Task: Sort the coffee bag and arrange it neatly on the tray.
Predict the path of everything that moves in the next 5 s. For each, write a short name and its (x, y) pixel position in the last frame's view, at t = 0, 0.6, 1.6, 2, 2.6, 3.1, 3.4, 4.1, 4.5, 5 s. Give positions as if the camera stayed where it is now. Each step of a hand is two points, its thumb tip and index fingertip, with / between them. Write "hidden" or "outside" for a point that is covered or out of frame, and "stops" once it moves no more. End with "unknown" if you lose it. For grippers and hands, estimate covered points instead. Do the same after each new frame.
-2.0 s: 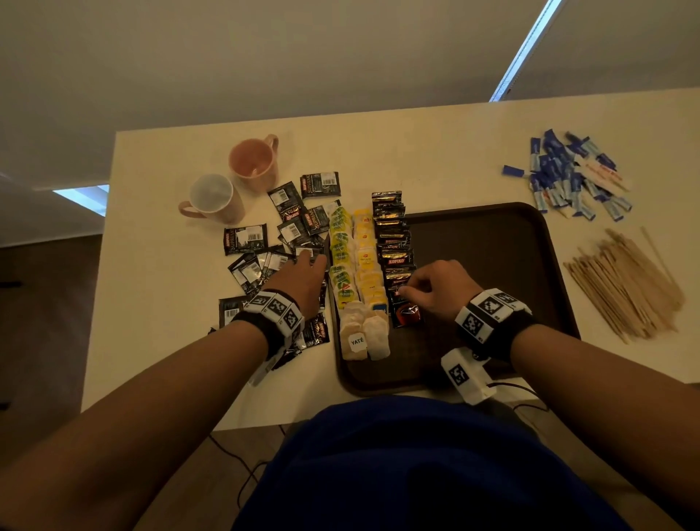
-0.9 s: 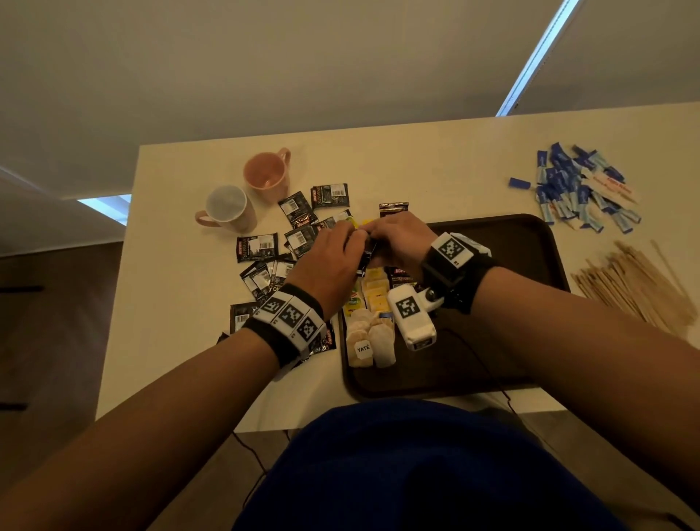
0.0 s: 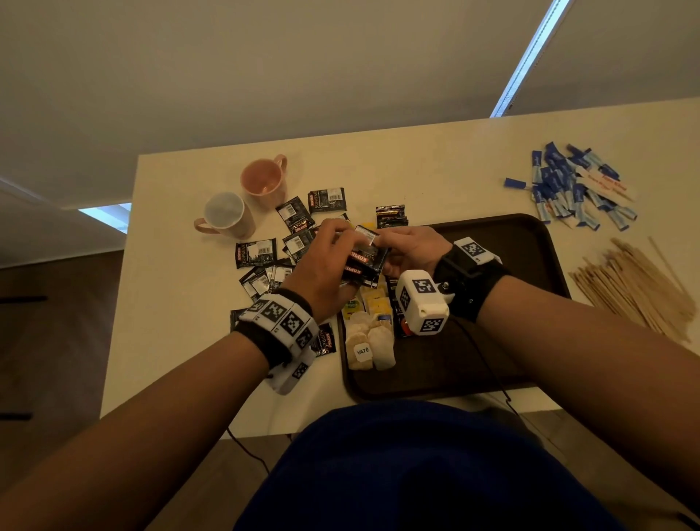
stack of black coffee sachets: (363, 258) (348, 261) (351, 254) (357, 270) (360, 288) (357, 254) (356, 249) (345, 250) (342, 255) (341, 264)
black coffee sachet: hidden hidden hidden hidden (411, 285) (390, 264) (394, 263) (415, 311) (414, 326) (409, 322)
left hand: (357, 283)/(365, 241) (362, 235)/(375, 246) (351, 236)/(367, 241) (360, 241)/(360, 262) (361, 275)/(372, 284) (389, 270)/(376, 258) (380, 269)/(368, 248) (372, 266)/(360, 251) (369, 272)/(359, 254) (366, 280)/(355, 265)
right hand: (373, 241)/(369, 240) (353, 236)/(349, 223) (351, 295)/(344, 217) (382, 284)/(357, 259) (428, 284)/(415, 276) (405, 263)/(400, 264) (404, 262)/(403, 263) (428, 305)/(427, 306) (424, 323)/(434, 328) (418, 317)/(429, 323)

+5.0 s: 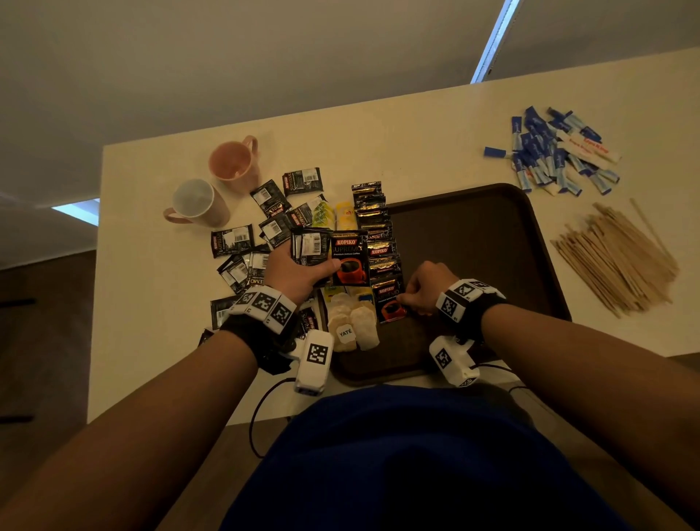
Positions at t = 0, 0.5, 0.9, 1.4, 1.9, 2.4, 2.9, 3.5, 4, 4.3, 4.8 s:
stack of black coffee sachets: (311, 246) (313, 250) (323, 249) (322, 267) (320, 268) (324, 272) (337, 271) (338, 283) (340, 294) (339, 299) (342, 300)
black coffee sachet: (349, 257) (350, 260) (363, 260) (394, 305) (390, 310) (391, 310) (393, 317) (393, 317) hidden hidden hidden
black coffee sachet: hidden hidden hidden hidden hidden hidden (349, 270) (385, 269) (399, 323) stops
left hand: (338, 261)/(325, 246) (340, 264)/(326, 246) (353, 265)/(340, 247) (323, 244)/(332, 256) (321, 244)/(332, 260) (322, 249)/(335, 263) (341, 259)/(342, 258) (338, 264)/(341, 269) (340, 275)/(342, 281) (340, 280)/(340, 285) (342, 281)/(343, 285)
right hand: (397, 295)/(409, 301) (404, 292)/(417, 301) (377, 258)/(380, 261) (409, 304)/(406, 298) (399, 307)/(403, 308) (404, 309)/(416, 313) (372, 287)/(358, 261) (401, 268)/(392, 264) (410, 320)/(414, 321) (405, 318)/(415, 323) (411, 305)/(420, 312)

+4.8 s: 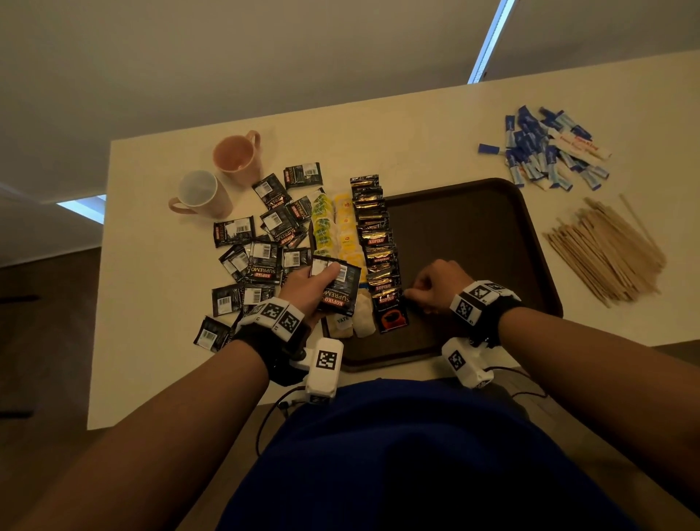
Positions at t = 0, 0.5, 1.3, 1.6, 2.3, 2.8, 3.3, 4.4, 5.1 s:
stack of black coffee sachets: (338, 285) (340, 278) (325, 276) (324, 278) (340, 270) (332, 276) (331, 274) hidden hidden
black coffee sachet: hidden (346, 280) (393, 315) (391, 319) (391, 318) (391, 318) hidden hidden hidden
black coffee sachet: hidden hidden hidden hidden (349, 269) (383, 269) (394, 324) stops
black coffee sachet: hidden hidden hidden hidden hidden hidden hidden (340, 272) (384, 291)
left hand: (339, 266)/(339, 270) (340, 248)/(344, 261) (324, 261)/(335, 267) (321, 262)/(334, 267) (347, 253)/(348, 258) (327, 264)/(338, 268) (326, 265)/(336, 270) (344, 269)/(342, 264) (341, 255)/(346, 266)
right hand: (405, 292)/(414, 298) (367, 287)/(353, 274) (407, 316)/(415, 318) (404, 318)/(412, 320) (369, 273)/(360, 255) (396, 274)/(389, 270) (410, 326)/(416, 325) (404, 295)/(418, 299) (398, 288)/(394, 289)

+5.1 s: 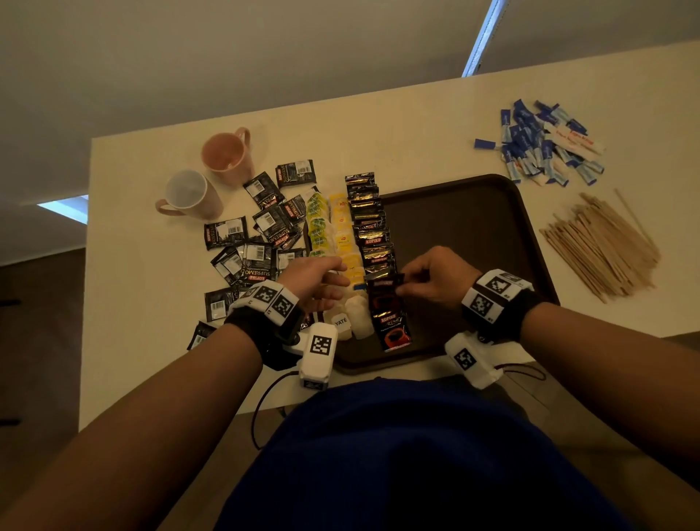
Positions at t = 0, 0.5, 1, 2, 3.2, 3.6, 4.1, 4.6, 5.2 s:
black coffee sachet: (385, 293) (395, 335) stops
bunch of black coffee sachets: hidden hidden hidden hidden (230, 242) (230, 251) (200, 289) (193, 304) (191, 297)
left hand: (341, 258)/(346, 268) (340, 266)/(342, 269) (325, 267)/(328, 270) (222, 347)/(205, 295) (241, 254)/(222, 233) (232, 269)/(228, 263) (215, 292)/(221, 273) (206, 295)/(201, 271) (206, 288)/(197, 266)
right hand: (400, 290)/(395, 291) (408, 335)/(414, 337) (408, 322)/(419, 325) (250, 258)/(246, 246) (241, 245)/(235, 232) (236, 250)/(226, 233) (236, 226)/(237, 224) (221, 261)/(207, 242) (227, 254)/(223, 244)

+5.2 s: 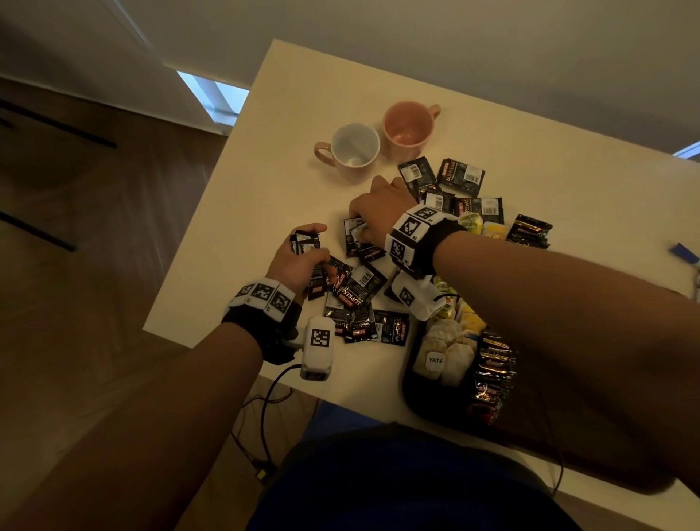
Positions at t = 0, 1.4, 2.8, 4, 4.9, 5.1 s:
bunch of black coffee sachets: (308, 258) (264, 286) (575, 316) (546, 280) (514, 264) (512, 265)
black coffee sachet: hidden hidden hidden (564, 294) (559, 251) (556, 251)
left hand: (326, 257)/(328, 231) (287, 272)/(289, 273) (625, 316)/(590, 306) (569, 267)/(551, 281) (544, 252)/(512, 268) (551, 252)/(505, 268)
right hand: (360, 232)/(359, 218) (318, 278)/(330, 254) (577, 384)/(612, 252) (578, 312)/(568, 270) (566, 252)/(573, 262) (564, 253)/(569, 259)

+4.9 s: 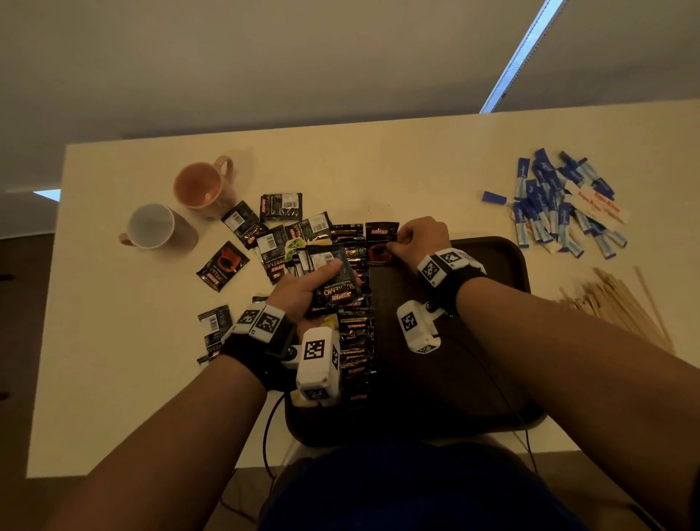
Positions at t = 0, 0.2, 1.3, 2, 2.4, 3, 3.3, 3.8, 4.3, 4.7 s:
black coffee sachet: hidden hidden hidden hidden hidden (366, 269) (395, 256) (385, 254) stops
left hand: (338, 262)/(343, 276) (340, 262)/(340, 277) (334, 271)/(334, 287) (339, 272)/(335, 285) (349, 270)/(343, 286) (343, 254)/(337, 283) stops
right hand: (388, 241)/(399, 246) (386, 243)/(396, 244) (380, 264)/(399, 271) (384, 258)/(399, 271) (392, 255)/(400, 257) (382, 267)/(369, 253) (403, 266)/(408, 272) (394, 267)/(400, 276) (390, 262)/(404, 275) (381, 262)/(400, 277)

